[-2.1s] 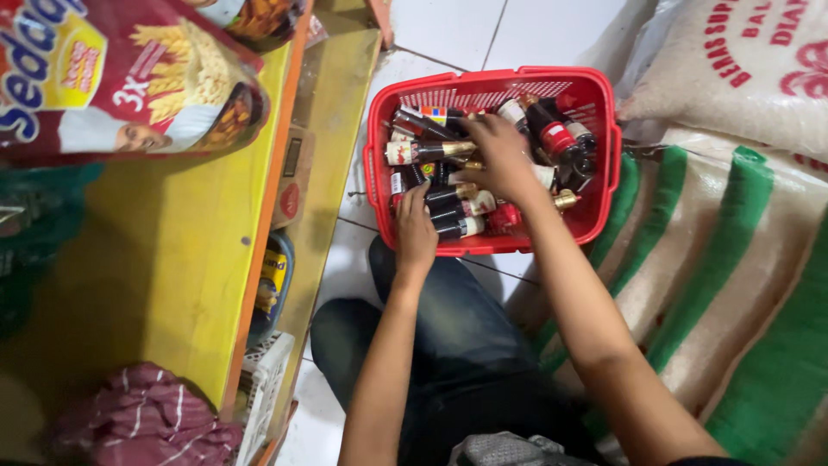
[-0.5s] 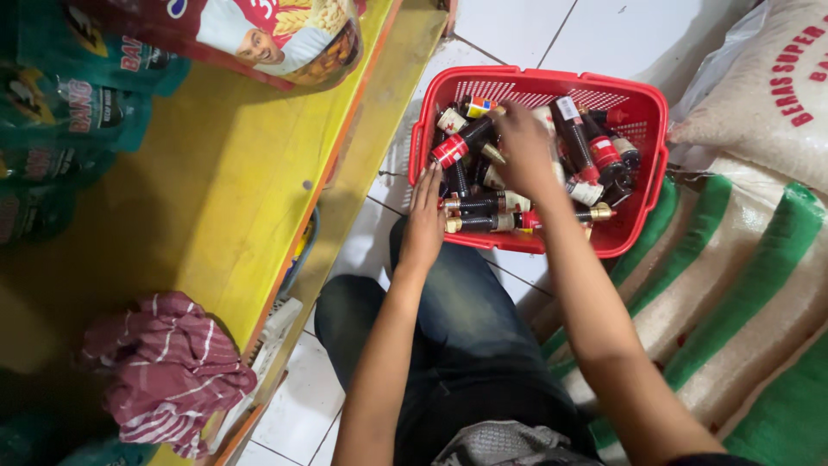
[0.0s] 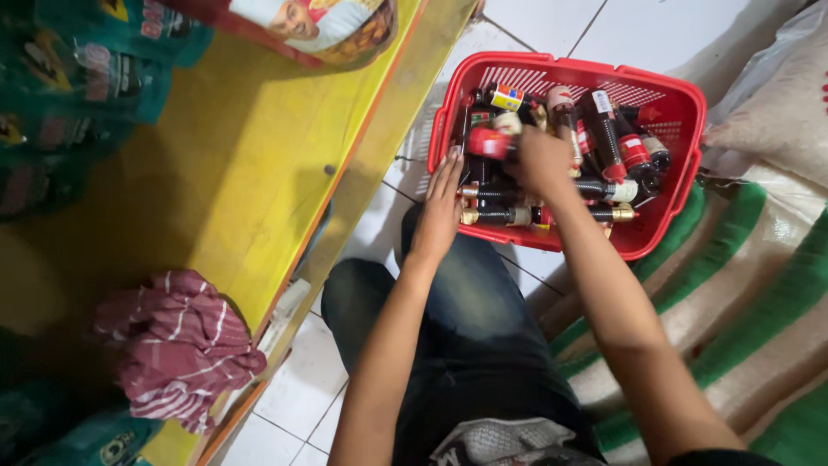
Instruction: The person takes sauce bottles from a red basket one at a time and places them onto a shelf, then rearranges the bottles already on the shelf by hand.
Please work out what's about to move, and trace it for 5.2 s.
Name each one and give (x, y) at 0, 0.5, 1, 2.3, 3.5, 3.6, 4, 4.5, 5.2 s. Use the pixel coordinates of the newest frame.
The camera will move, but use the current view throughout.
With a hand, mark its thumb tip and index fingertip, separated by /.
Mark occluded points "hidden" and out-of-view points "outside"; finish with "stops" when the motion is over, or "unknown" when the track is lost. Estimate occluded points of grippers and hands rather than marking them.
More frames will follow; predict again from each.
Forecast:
chili sauce bottle with purple label: hidden hidden hidden hidden hidden hidden hidden (472, 195) (529, 191)
dark bottle with gold cap and red label: (498, 145) (635, 130) (616, 84) stops
ribbed dark bottle with red cap: hidden hidden hidden (539, 163) (674, 162) stops
dark bottle with gold cap and white label: hidden (501, 196) (501, 196) (501, 196) (534, 190) (600, 166) (647, 148) stops
left hand: (460, 202)/(459, 156) (448, 195)/(451, 152) (447, 201)/(449, 153) (445, 188)/(437, 155) (522, 194)/(518, 170) (500, 165)/(504, 152) (434, 194)/(442, 172) (417, 212)/(417, 193) (476, 235)/(449, 192)
right hand: (510, 161)/(525, 142) (571, 159)/(631, 127) (443, 154)/(455, 115) (599, 121)/(639, 113) (534, 208)/(544, 165) (578, 171)/(591, 150) (509, 205)/(515, 156) (468, 207)/(466, 186) (530, 201)/(541, 173)

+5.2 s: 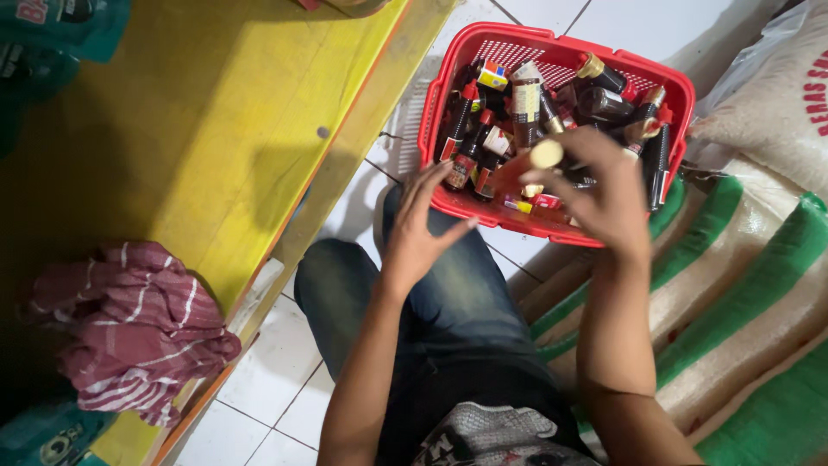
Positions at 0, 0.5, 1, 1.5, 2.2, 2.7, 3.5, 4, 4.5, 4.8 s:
chili sauce bottle with purple label: (524, 170) (404, 215) (420, 203) (410, 214) (414, 210) (415, 206) (432, 166) (420, 196) (423, 199) (422, 205)
chili sauce bottle with yellow label: hidden hidden hidden hidden (452, 127) (458, 147) (468, 178) (452, 204) stops
dark bottle with red cap and pink label: hidden hidden (456, 138) (464, 156) (612, 129) (612, 147) stops
dark bottle with red and green label: (458, 123) (463, 129) (572, 153) (572, 153) (572, 153) (572, 153) hidden hidden hidden hidden
brown bottle with gold cap and cream label: (527, 114) (527, 114) (527, 114) (527, 114) (527, 114) (527, 114) (527, 114) (475, 158) (462, 187) (462, 187)
left hand: (468, 213)/(443, 167) (427, 221)/(406, 213) (446, 214)/(424, 208) (436, 224)/(416, 218) (442, 220)/(423, 214) (444, 212)/(425, 207) (477, 173)/(449, 146) (461, 205)/(436, 185) (463, 205)/(436, 182) (462, 212)/(438, 195)
right hand: (525, 180)/(538, 152) (456, 105)/(477, 99) (491, 133)/(498, 119) (453, 153)/(456, 138) (624, 95)/(705, 80) (452, 147)/(472, 116) (488, 191)/(482, 161) (477, 178)/(484, 161) (469, 147)/(470, 137) (469, 129)/(475, 128)

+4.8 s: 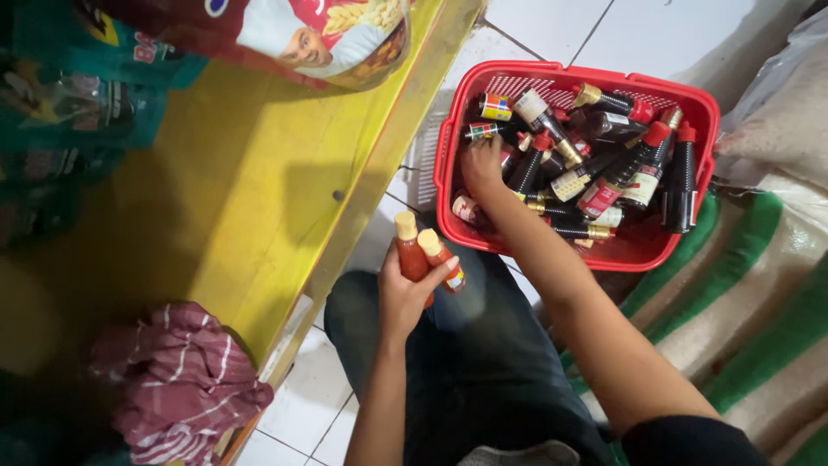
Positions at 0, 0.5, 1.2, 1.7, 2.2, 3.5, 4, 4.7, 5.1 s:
chili sauce bottle with purple label: (413, 256) (419, 266) (362, 296) (233, 460) outside outside outside outside outside
chili sauce bottle with yellow label: (442, 261) (449, 277) (393, 309) outside outside outside outside outside outside
chili sauce bottle with red label: hidden hidden (478, 185) (326, 422) outside outside outside outside outside
left hand: (452, 263)/(428, 244) (460, 273)/(433, 250) (406, 304)/(376, 276) outside/(243, 423) outside outside outside outside outside
right hand: (472, 156)/(479, 154) (478, 152)/(486, 139) (522, 182)/(525, 177) (365, 416)/(347, 398) outside outside outside outside outside

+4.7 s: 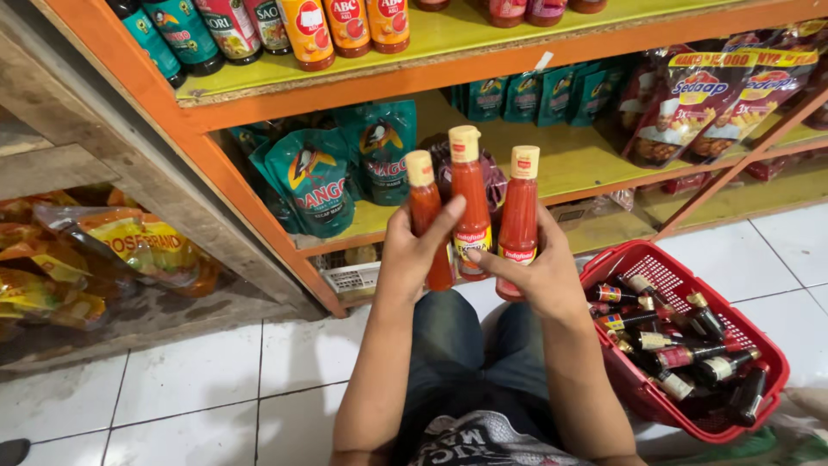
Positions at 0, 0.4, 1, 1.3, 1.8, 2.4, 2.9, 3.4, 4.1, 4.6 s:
chili sauce bottle with purple label: (428, 220) (428, 214) (436, 225) (435, 226) (431, 215) (415, 146) (416, 103) (382, 120) (369, 121) (366, 124)
chili sauce bottle with yellow label: (470, 205) (465, 202) (470, 209) (470, 211) (467, 203) (457, 136) (461, 86) (425, 100) (410, 104) (404, 106)
chili sauce bottle with red label: (519, 223) (523, 222) (521, 222) (521, 222) (533, 193) (548, 57) outside outside outside outside
left hand: (458, 204)/(453, 188) (457, 206)/(459, 191) (460, 212)/(463, 197) (460, 214)/(463, 197) (457, 202)/(459, 187) (448, 133)/(445, 121) (452, 83)/(448, 71) (416, 97)/(410, 88) (400, 101)/(397, 90) (397, 104)/(393, 95)
right hand: (475, 257)/(498, 205) (539, 203)/(500, 200) (544, 209)/(509, 199) (540, 216)/(512, 196) (558, 199)/(542, 169) (526, 98)/(553, 31) outside outside (447, 10)/outside (446, 15)/outside

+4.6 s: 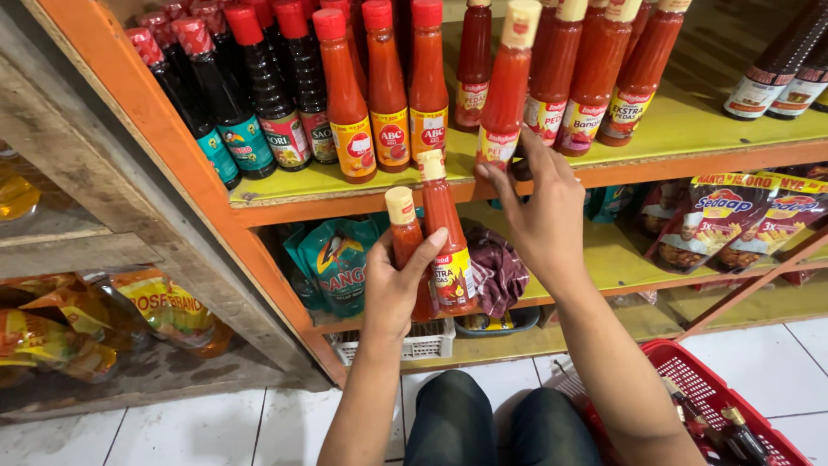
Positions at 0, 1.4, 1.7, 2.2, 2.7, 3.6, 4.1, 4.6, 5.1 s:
chili sauce bottle with purple label: (409, 249) (413, 231) (413, 232) (485, 213) (563, 183) (583, 163) (568, 163) (562, 164) (538, 186)
chili sauce bottle with yellow label: (444, 234) (440, 220) (453, 217) (606, 176) outside (798, 29) (760, 27) (730, 62) (730, 62)
chili sauce bottle with red label: (506, 91) (471, 71) stops
left hand: (438, 236)/(434, 222) (449, 220)/(437, 200) (458, 220)/(435, 198) (534, 205)/(501, 190) (611, 175)/(591, 165) (633, 151)/(615, 150) (616, 150)/(601, 152) (598, 155)/(591, 147) (516, 154)/(549, 155)
right hand: (484, 167)/(519, 124) (473, 155)/(489, 125) (463, 269)/(465, 203) (522, 250)/(538, 199) (650, 130)/(684, 87) (639, 120)/(665, 81) (626, 118)/(648, 73) (623, 126)/(660, 86) (547, 255)/(572, 185)

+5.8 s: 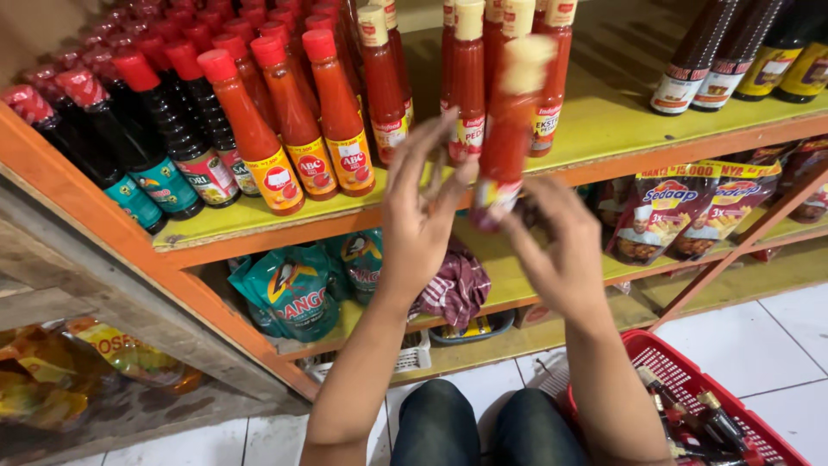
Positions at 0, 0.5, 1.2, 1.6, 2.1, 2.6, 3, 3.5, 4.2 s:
chili sauce bottle with purple label: (508, 133) (515, 91) (508, 83) (508, 84) (515, 46) (502, 60) (505, 57) (504, 76) (486, 82)
chili sauce bottle with yellow label: (552, 80) (552, 80) (552, 80) (552, 80) (552, 80) (592, 49) (564, 41) (553, 45) (505, 42)
left hand: (478, 174)/(445, 117) (474, 124)/(442, 70) (475, 126)/(444, 73) (489, 133)/(444, 81) (563, 104)/(579, 18) (553, 118)/(581, 39) (556, 119)/(574, 41) (546, 129)/(532, 45) (527, 129)/(503, 40)
right hand: (497, 216)/(508, 184) (511, 156)/(522, 128) (511, 149)/(532, 104) (512, 151)/(535, 107) (634, 43)/(615, 27) (563, 28)/(515, 42) (559, 24)/(503, 49) (543, 18)/(494, 25) (516, 21)/(465, 33)

